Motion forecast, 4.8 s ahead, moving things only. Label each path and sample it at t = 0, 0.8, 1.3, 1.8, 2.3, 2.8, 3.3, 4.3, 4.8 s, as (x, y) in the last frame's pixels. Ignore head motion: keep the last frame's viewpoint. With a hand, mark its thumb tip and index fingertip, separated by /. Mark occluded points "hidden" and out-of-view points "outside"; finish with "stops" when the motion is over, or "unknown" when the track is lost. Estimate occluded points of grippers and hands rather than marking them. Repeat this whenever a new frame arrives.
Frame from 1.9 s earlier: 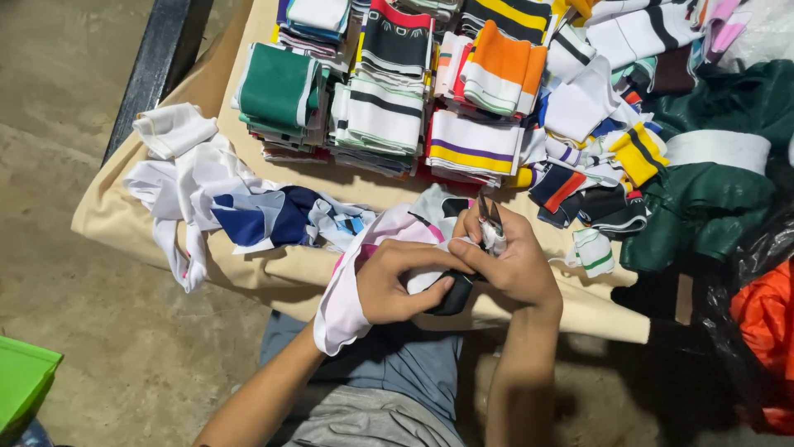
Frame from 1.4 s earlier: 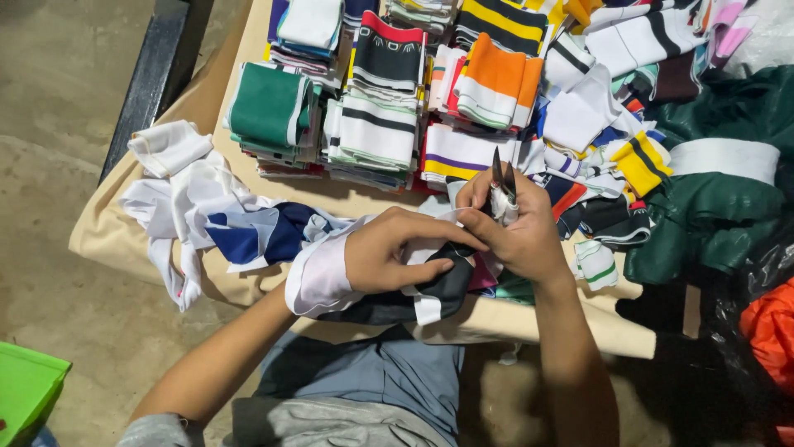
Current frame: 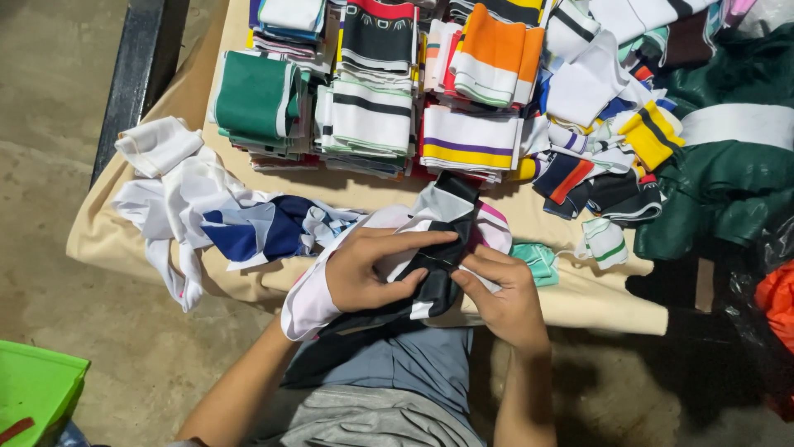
left hand: (423, 271)/(448, 233) (417, 279)/(442, 245) (419, 282)/(445, 248) (423, 286)/(451, 249) (426, 286)/(459, 250) (426, 288)/(461, 250) (425, 292)/(459, 253) (427, 291)/(465, 253) (427, 292)/(460, 245)
right hand: (462, 274)/(451, 261) (460, 276)/(449, 268) (458, 279)/(446, 271) (455, 279)/(445, 283) (452, 282)/(451, 296) (455, 282)/(454, 298) (455, 283)/(457, 301) (450, 282)/(443, 289) (454, 278)/(443, 280)

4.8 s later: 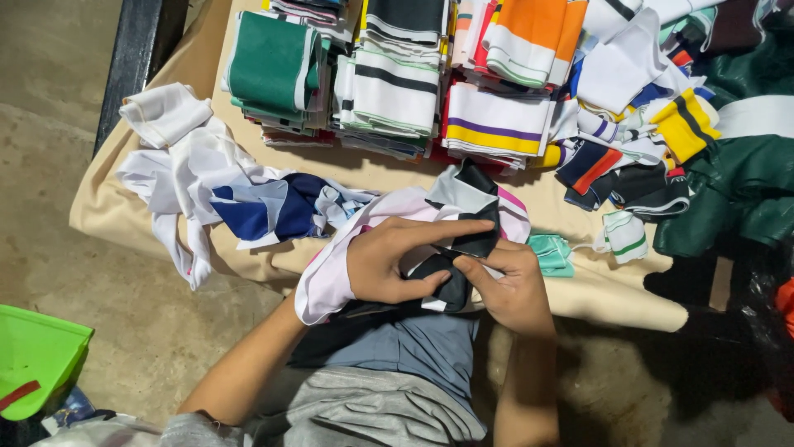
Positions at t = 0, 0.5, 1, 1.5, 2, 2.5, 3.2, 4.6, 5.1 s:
thread snips with cloth-wrapped handle: (483, 267) (484, 267) (483, 269) (482, 269) (483, 268) (509, 252) (569, 242) (586, 222) (595, 233)
long black, white and pink fabric strip: (422, 271) (424, 277) (424, 274) (424, 274) (424, 273) (429, 275) (454, 261) (471, 238) (477, 219)
left hand: (445, 275)/(485, 228) (443, 261)/(482, 229) (447, 270)/(484, 221) (448, 279)/(487, 224) (446, 274)/(483, 224) (445, 255)/(472, 199) (466, 300)/(481, 232) (467, 284)/(489, 228) (452, 227)/(459, 164)
right hand: (470, 261)/(458, 263) (467, 263)/(456, 257) (463, 267)/(454, 267) (461, 266)/(453, 273) (465, 265)/(454, 259) (499, 244)/(486, 235) (542, 233)/(545, 234) (565, 209)/(575, 205) (584, 215)/(578, 217)

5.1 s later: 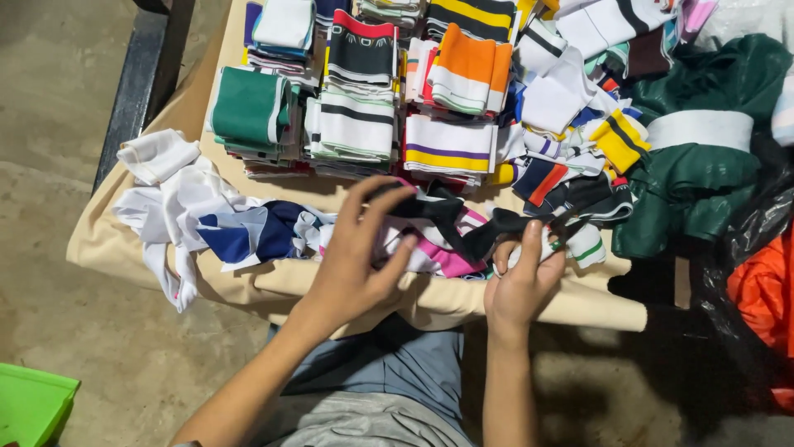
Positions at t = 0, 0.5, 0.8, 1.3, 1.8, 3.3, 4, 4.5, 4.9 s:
thread snips with cloth-wrapped handle: (550, 241) (519, 227) (520, 224) (500, 219) (512, 225) hidden hidden hidden hidden
long black, white and pink fabric strip: (440, 233) (431, 257) (431, 258) (428, 265) (436, 271) (448, 212) (509, 155) (512, 162) (475, 170)
left hand: (415, 239)/(414, 184) (407, 250)/(413, 236) (457, 303)/(462, 236) (455, 285)/(447, 237) (452, 269)/(432, 267) (459, 196)/(441, 214) (509, 141)/(530, 102) (497, 184)/(486, 172) (484, 147)/(484, 116)
right hand: (538, 225)/(534, 228) (506, 213)/(491, 218) (502, 214)/(492, 214) (494, 212)/(475, 213) (498, 222)/(525, 203) (462, 226)/(465, 215) (572, 156)/(561, 125) (582, 160)/(555, 95) (526, 178)/(477, 125)

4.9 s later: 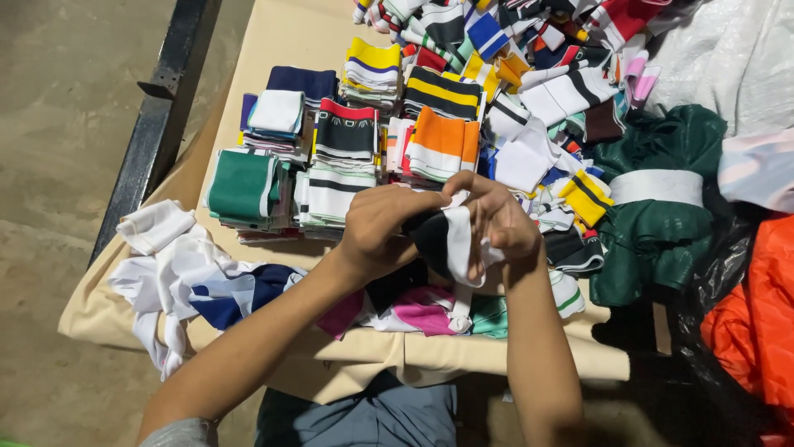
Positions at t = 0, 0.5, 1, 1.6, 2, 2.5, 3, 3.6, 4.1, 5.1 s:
long black, white and pink fabric strip: (444, 242) (429, 238) (458, 225) (458, 212) (440, 264) (393, 301) (386, 327) (392, 310) (386, 310) (439, 323)
left hand: (450, 224)/(447, 199) (445, 217)/(447, 209) (446, 219)/(457, 194) (454, 228)/(448, 224) (450, 294)/(444, 290) (385, 306)/(411, 287) (391, 357)/(431, 297) (370, 305)/(381, 290) (370, 305)/(370, 316) (417, 267)/(460, 298)
right hand: (493, 248)/(446, 198) (436, 241)/(448, 232) (511, 205)/(490, 216) (495, 211)/(461, 198) (487, 240)/(469, 243) (432, 320)/(449, 289) (421, 349)/(426, 349) (423, 310)/(420, 310) (401, 322)/(410, 309) (472, 319)/(470, 337)

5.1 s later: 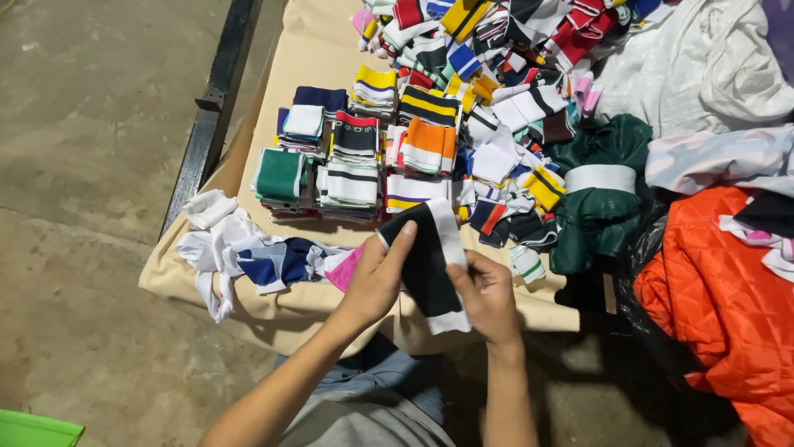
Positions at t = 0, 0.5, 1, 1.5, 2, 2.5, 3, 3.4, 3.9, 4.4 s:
long black, white and pink fabric strip: (426, 264) (422, 257) (447, 217) (451, 221) (426, 251) (445, 255) (448, 270) (442, 268) (439, 262) (433, 265)
left hand: (410, 220)/(437, 242) (416, 232)/(438, 229) (408, 277)/(422, 271) (422, 289)/(441, 299) (398, 268)/(404, 288) (435, 283)/(419, 234) (441, 305)/(431, 300) (436, 293)/(418, 252) (425, 278)/(436, 290) (410, 263)/(430, 268)
right hand: (449, 267)/(448, 281) (448, 256)/(440, 263) (512, 179)/(499, 172) (506, 166)/(499, 156) (477, 217)/(468, 219) (488, 227)/(472, 222) (494, 218)/(479, 214) (487, 221)/(474, 214) (492, 218)/(478, 219) (477, 212)/(465, 205)

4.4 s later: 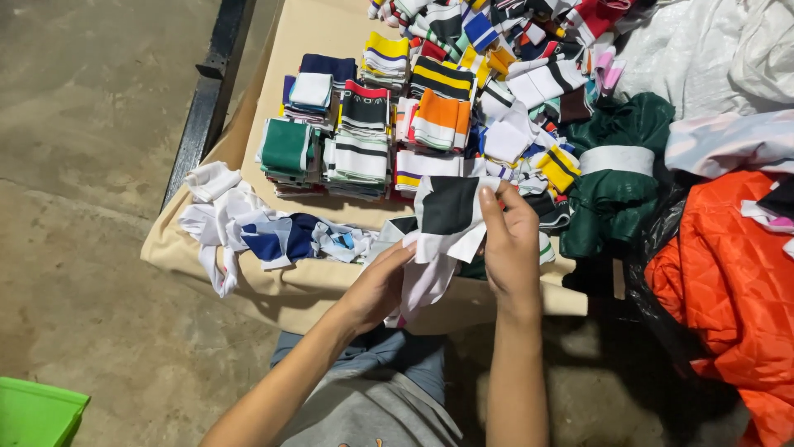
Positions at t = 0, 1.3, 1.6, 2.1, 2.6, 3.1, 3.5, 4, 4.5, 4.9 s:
long black, white and pink fabric strip: (440, 242) (434, 237) (433, 213) (429, 215) (440, 213) (420, 248) (423, 249) (432, 244) (433, 241) (416, 267)
left hand: (417, 240)/(438, 246) (438, 270)/(437, 258) (409, 244)/(429, 239) (397, 239)/(414, 229) (423, 274)/(406, 208) (395, 241)/(414, 217) (408, 265)/(413, 239) (408, 252)/(417, 261) (398, 241)/(423, 251) (398, 231)/(398, 208)
right hand: (489, 188)/(476, 181) (448, 226)/(445, 219) (438, 221)/(448, 189) (444, 214)/(444, 200) (462, 199)/(460, 176) (406, 286)/(431, 213) (458, 226)/(433, 239) (457, 224)/(444, 240) (454, 214)/(440, 226) (423, 281)/(420, 290)

